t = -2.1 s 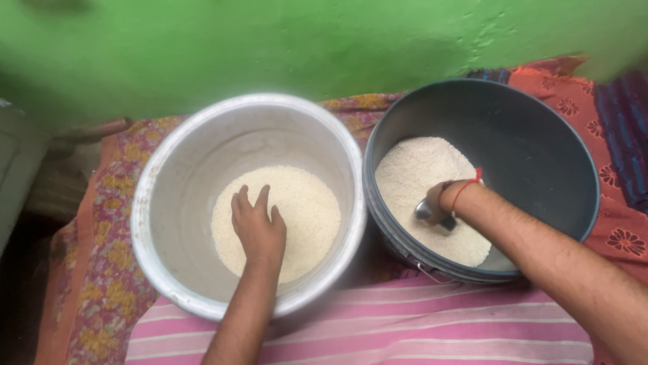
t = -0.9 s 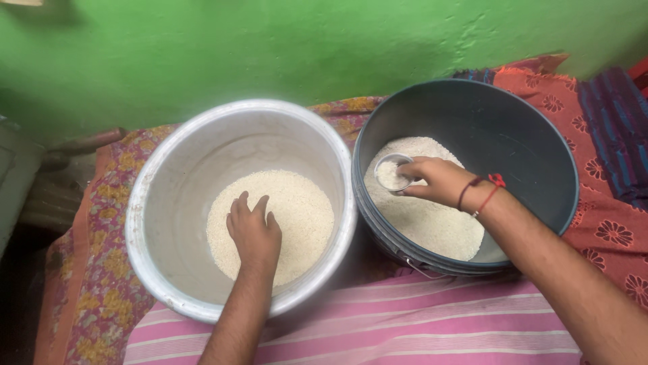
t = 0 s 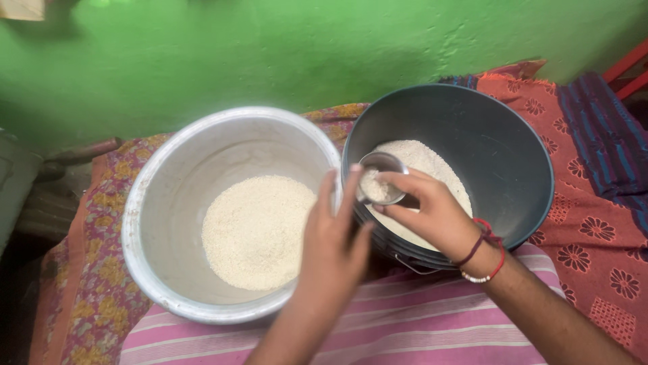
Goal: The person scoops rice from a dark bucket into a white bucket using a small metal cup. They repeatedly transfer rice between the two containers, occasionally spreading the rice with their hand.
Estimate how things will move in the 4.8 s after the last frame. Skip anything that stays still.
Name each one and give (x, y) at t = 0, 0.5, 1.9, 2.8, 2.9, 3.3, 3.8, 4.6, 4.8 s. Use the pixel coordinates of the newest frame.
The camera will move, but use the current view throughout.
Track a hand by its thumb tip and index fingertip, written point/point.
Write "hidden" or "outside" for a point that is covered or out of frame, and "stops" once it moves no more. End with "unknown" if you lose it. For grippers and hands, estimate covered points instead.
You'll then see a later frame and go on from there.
small metal cup: (382, 179) (307, 212) hidden (326, 201) (352, 204) (414, 166) (447, 203) (409, 202) (380, 184)
left hand: (365, 229)/(353, 172) (314, 232)/(311, 184) (238, 249)/(245, 241) (330, 226)/(319, 164) (353, 235)/(344, 164) (309, 207)/(282, 165) (268, 223)/(258, 199) (271, 227)/(265, 207) (271, 227)/(266, 207)
right hand: (381, 209)/(374, 179) (415, 158)/(386, 159) (489, 129)/(441, 140) (380, 226)/(360, 200) (361, 243)/(341, 214) (405, 187)/(410, 169) (442, 214)/(457, 202) (403, 205)/(414, 199) (387, 198)/(398, 187)

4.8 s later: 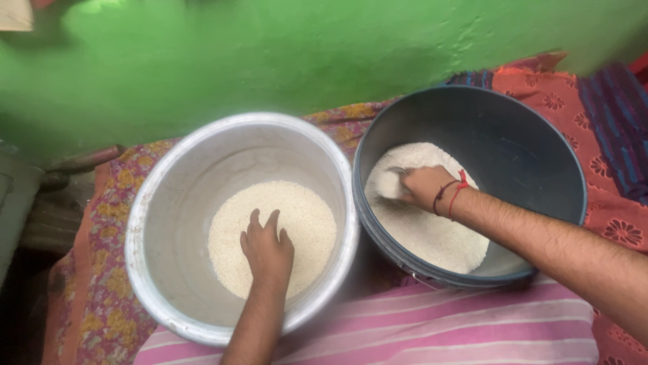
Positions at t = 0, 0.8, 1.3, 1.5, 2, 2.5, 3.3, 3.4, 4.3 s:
small metal cup: (392, 186) (416, 184) (390, 205) (369, 218) (255, 234) (246, 237) (235, 238) (233, 240) (300, 223)
left hand: (280, 235)/(275, 214) (286, 225)/(281, 198) (394, 252)/(398, 178) (391, 244)/(370, 180) (261, 252)/(273, 225) (236, 263)/(252, 253) (245, 260)/(256, 243) (245, 259)/(264, 231) (310, 236)/(297, 205)
right hand: (399, 200)/(411, 188) (410, 210)/(411, 184) (395, 239)/(386, 190) (378, 258)/(363, 228) (462, 148)/(440, 150) (477, 143)/(451, 150) (470, 149)/(451, 151) (470, 150)/(451, 151) (421, 209)/(415, 205)

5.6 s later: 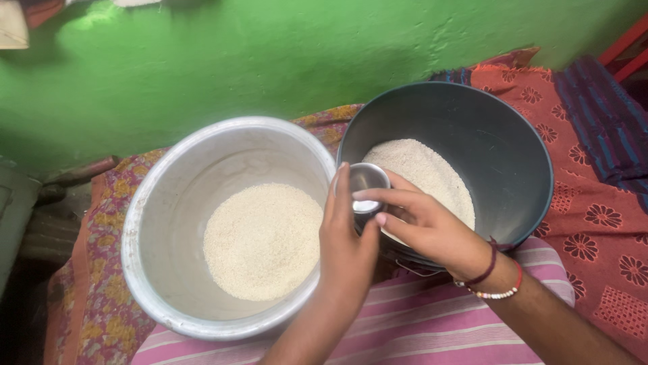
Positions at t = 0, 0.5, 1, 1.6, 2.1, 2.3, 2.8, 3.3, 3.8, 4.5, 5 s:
small metal cup: (364, 190) (383, 171) (401, 186) (403, 187) (403, 189) (402, 195) (398, 190) (378, 194) (282, 182) (286, 198) (284, 198)
left hand: (370, 217)/(343, 164) (356, 216)/(330, 171) (288, 272)/(275, 235) (267, 238)/(248, 225) (300, 261)/(311, 229) (268, 242)/(255, 222) (294, 207)/(285, 183) (378, 214)/(370, 152) (295, 200)/(280, 160) (295, 216)/(288, 180) (294, 216)/(286, 182)
right hand: (377, 220)/(358, 193) (377, 198)/(376, 168) (398, 207)/(406, 191) (400, 208)/(408, 191) (401, 212)/(410, 195) (400, 216)/(411, 202) (395, 211)/(408, 199) (380, 220)/(370, 195) (409, 180)/(423, 192) (420, 228)/(456, 230) (390, 221)/(409, 235)

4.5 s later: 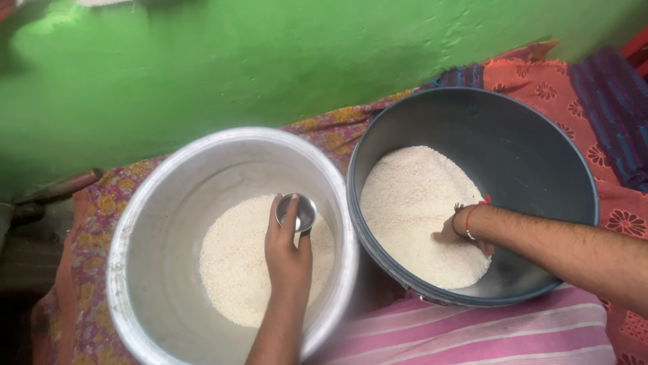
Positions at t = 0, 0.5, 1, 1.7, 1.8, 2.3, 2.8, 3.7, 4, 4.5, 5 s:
small metal cup: (296, 214) (293, 214) (292, 215) (290, 213) (288, 214) (292, 214) (290, 213) (290, 212) (286, 210) stops
left hand: (306, 233)/(297, 195) (304, 233)/(295, 197) (303, 232)/(294, 198) (300, 231)/(291, 196) (299, 230)/(290, 196) (301, 233)/(292, 197) (299, 232)/(291, 197) (300, 232)/(291, 198) (295, 231)/(286, 195) (294, 223)/(277, 195) (294, 224)/(266, 194)
right hand: (433, 233)/(470, 234) (403, 229)/(422, 242) (423, 250)/(464, 262) (412, 213)/(439, 223) (445, 245)/(460, 246) (373, 217)/(387, 229) (422, 267)/(436, 271) (380, 254)/(389, 256) (405, 211)/(418, 217) (391, 229)/(398, 231) (448, 230)/(462, 229)

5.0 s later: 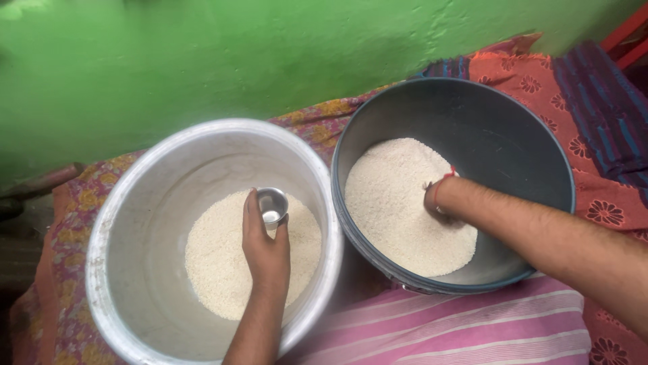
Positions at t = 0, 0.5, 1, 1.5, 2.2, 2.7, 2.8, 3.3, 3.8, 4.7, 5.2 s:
small metal cup: (270, 207) (270, 203) (274, 203) (274, 204) (274, 206) (274, 207) (276, 209) (328, 215) (392, 182) (403, 211) (382, 174)
left hand: (282, 217)/(253, 188) (281, 214)/(254, 186) (285, 215)/(257, 184) (287, 215)/(258, 185) (286, 217)/(259, 187) (286, 220)/(261, 187) (287, 219)/(260, 187) (346, 240)/(291, 191) (346, 226)/(299, 182) (266, 230)/(244, 210) (264, 230)/(244, 208)
right hand: (437, 223)/(451, 222) (383, 185)/(385, 185) (434, 209)/(439, 212) (413, 128)/(412, 124) (390, 141)/(381, 140) (367, 177)/(357, 174) (373, 167)/(366, 164) (360, 248)/(339, 223) (386, 211)/(385, 175) (396, 219)/(407, 207) (383, 197)/(397, 185)

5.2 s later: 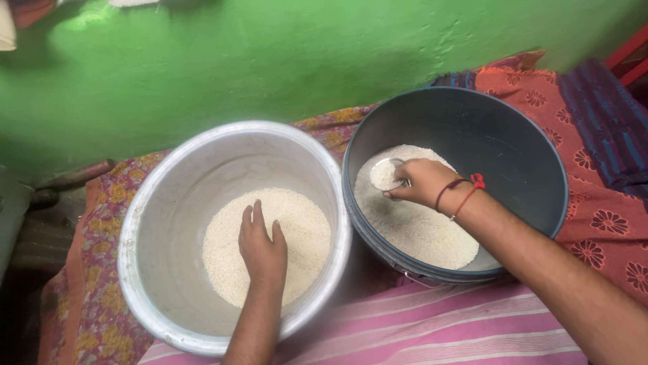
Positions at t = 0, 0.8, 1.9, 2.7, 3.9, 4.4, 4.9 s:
small metal cup: (388, 175) (372, 184) (248, 236) hidden (390, 175) (418, 213) (403, 224)
left hand: (274, 225)/(256, 202) (377, 223)/(353, 161) (246, 265)/(261, 252) (242, 261)/(257, 236) (343, 223)/(320, 176) (277, 236)/(264, 208) (277, 236)/(268, 209)
right hand: (388, 197)/(401, 187) (371, 214)/(367, 185) (432, 142)/(413, 151) (434, 138)/(415, 148) (387, 207)/(381, 177) (421, 221)/(426, 213) (400, 231)/(409, 224)

